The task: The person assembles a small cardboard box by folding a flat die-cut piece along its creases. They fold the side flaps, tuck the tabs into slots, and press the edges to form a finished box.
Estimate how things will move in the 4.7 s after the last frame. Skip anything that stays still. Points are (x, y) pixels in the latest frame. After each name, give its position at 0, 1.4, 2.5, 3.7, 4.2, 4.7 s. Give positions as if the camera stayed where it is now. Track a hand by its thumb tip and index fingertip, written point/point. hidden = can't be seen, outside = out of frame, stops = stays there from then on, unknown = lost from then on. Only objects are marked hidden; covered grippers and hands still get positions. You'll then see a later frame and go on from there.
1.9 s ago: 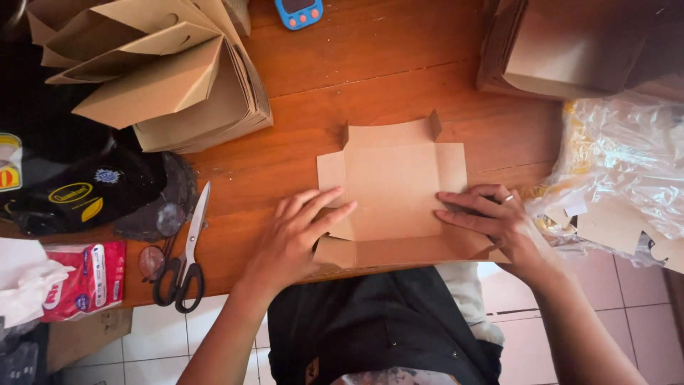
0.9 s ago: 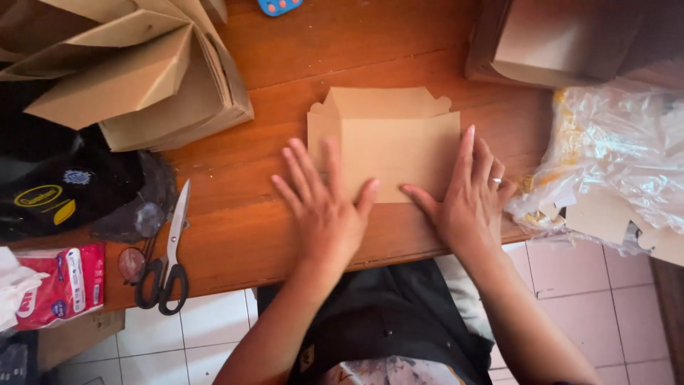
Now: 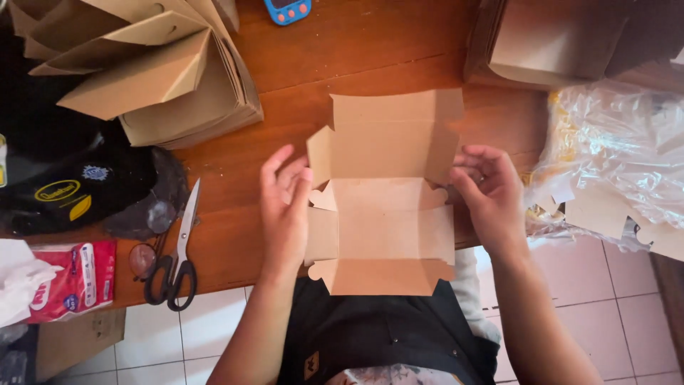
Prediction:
brown die-cut cardboard box: (383, 192) (386, 243) (388, 223) (370, 151) (339, 152) (319, 163)
left hand: (308, 175)/(286, 148) (343, 190)/(356, 165) (340, 196)/(356, 172) (366, 215)/(369, 203) (348, 207)/(357, 202) (349, 194)/(353, 201)
right hand: (456, 172)/(471, 147) (412, 186)/(411, 179) (412, 159)/(432, 126) (389, 195)/(411, 160) (382, 202)/(369, 192) (389, 210)/(368, 198)

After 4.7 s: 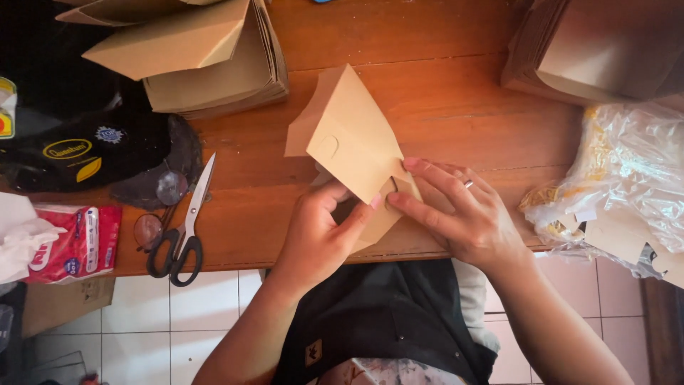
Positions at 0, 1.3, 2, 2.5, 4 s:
brown die-cut cardboard box: (353, 155) (369, 137) (363, 171) (359, 174) (355, 182)
left hand: (382, 191)/(383, 199) (395, 179)/(398, 169) (409, 209)/(416, 196) (419, 216)/(409, 206) (411, 216)/(380, 174)
right hand: (421, 213)/(398, 198) (424, 249)/(419, 224) (428, 200)/(442, 205) (427, 205)/(452, 197) (432, 196)/(443, 189)

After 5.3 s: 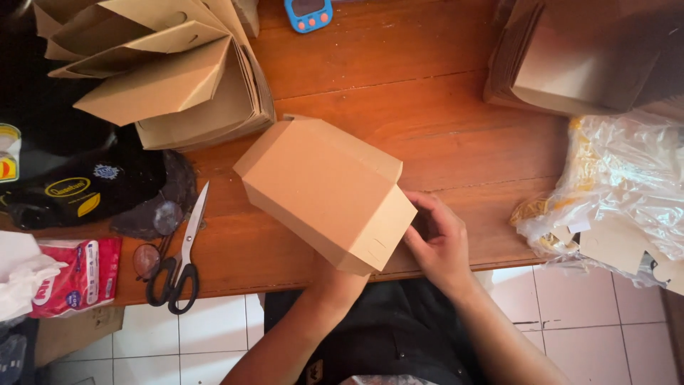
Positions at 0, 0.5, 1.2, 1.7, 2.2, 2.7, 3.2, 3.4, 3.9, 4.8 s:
brown die-cut cardboard box: (329, 192) (377, 169) (353, 180) (344, 195) (347, 191) (354, 185) (354, 188) (355, 194) (351, 196) (352, 218)
left hand: (383, 211)/(378, 196) (389, 219)/(390, 212) (407, 227)/(398, 236) (407, 222)/(410, 221) (411, 217)/(401, 216) (412, 217)/(408, 217) (417, 223)/(410, 222) (418, 226)/(413, 226) (416, 225)/(407, 224) (427, 232)/(419, 215)
right hand: (396, 222)/(404, 194) (402, 237)/(423, 218) (433, 229)/(438, 222) (423, 219)/(425, 217) (423, 212)/(426, 214) (425, 215)/(427, 213) (427, 215)/(434, 211) (431, 216)/(436, 211) (433, 216)/(435, 214) (437, 228)/(443, 221)

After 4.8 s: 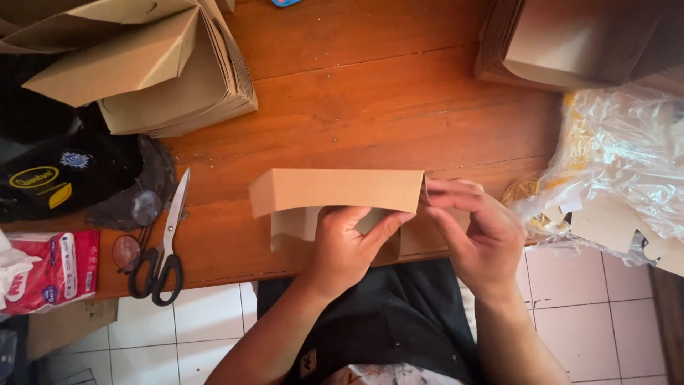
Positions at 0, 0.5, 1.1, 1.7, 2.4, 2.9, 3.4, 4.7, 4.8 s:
brown die-cut cardboard box: (337, 200) (340, 205) (352, 165) (423, 217) (345, 200) (410, 160) stops
left hand: (414, 212)/(405, 195) (408, 214)/(408, 195) (407, 210)/(412, 207) (342, 207)/(316, 182) (267, 197)/(248, 198) (352, 191)/(350, 176) (363, 196)/(355, 190) (358, 197)/(350, 191) (358, 197)/(350, 191)
right hand: (425, 208)/(431, 201) (420, 216)/(424, 213) (403, 201)/(426, 198) (510, 172)/(501, 177) (419, 245)/(459, 196) (403, 186)/(389, 191) (373, 193)/(379, 194) (381, 201)/(390, 198) (380, 202)/(390, 199)

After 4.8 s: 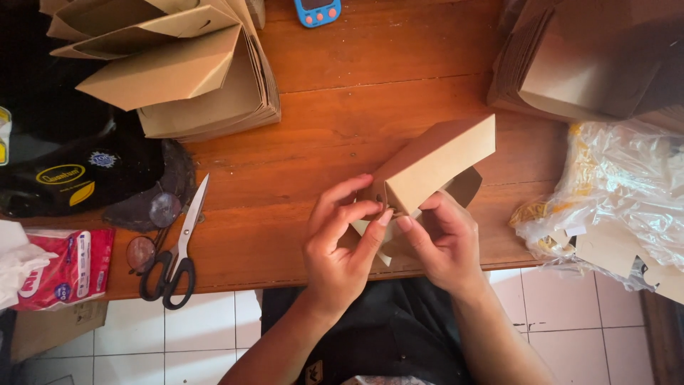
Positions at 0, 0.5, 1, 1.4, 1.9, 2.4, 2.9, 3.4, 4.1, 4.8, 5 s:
brown die-cut cardboard box: (430, 180) (430, 181) (436, 183) (426, 183) (426, 183) (425, 180) (425, 187) (385, 203) (361, 173) (368, 160) (351, 171)
left hand: (387, 212)/(379, 206) (393, 218)/(386, 212) (394, 221)/(382, 209) (390, 218)/(384, 214) (393, 221)/(387, 218) (397, 222)/(388, 216) (396, 216)/(374, 177) (321, 181)/(308, 147) (311, 177)/(293, 160) (379, 242)/(381, 235) (374, 232)/(373, 212)
right hand: (401, 218)/(410, 215) (411, 210)/(416, 207) (408, 215)/(410, 215) (404, 218)/(398, 230) (403, 223)/(400, 220) (401, 214)/(402, 210) (400, 206)/(399, 207) (396, 240)/(387, 226) (384, 260)/(374, 244) (400, 242)/(405, 236) (394, 255)/(408, 248)

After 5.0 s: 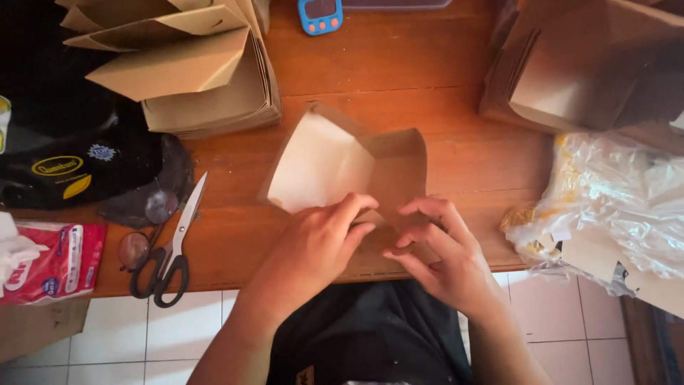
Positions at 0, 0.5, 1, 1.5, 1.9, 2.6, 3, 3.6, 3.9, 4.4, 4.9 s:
brown die-cut cardboard box: (351, 171) (341, 198) (347, 200) (343, 200) (343, 202) (346, 204) (346, 205) (352, 205) (353, 202) (379, 167) (380, 166)
left hand: (371, 230)/(371, 211) (387, 224)/(414, 191) (387, 203)/(400, 191) (382, 208)/(397, 197) (379, 206)/(395, 196) (382, 211)/(382, 220) (380, 207)/(373, 225) (391, 212)/(387, 226) (397, 206)/(403, 207) (382, 201)/(373, 190) (392, 222)/(394, 209)
right hand: (390, 253)/(403, 246) (416, 234)/(400, 236) (402, 224)/(396, 213) (402, 242)/(390, 219) (402, 238)/(388, 219) (404, 242)/(392, 222) (401, 246)/(395, 224) (416, 234)/(413, 222) (406, 219)/(422, 211) (381, 249)/(384, 238) (402, 223)/(420, 223)

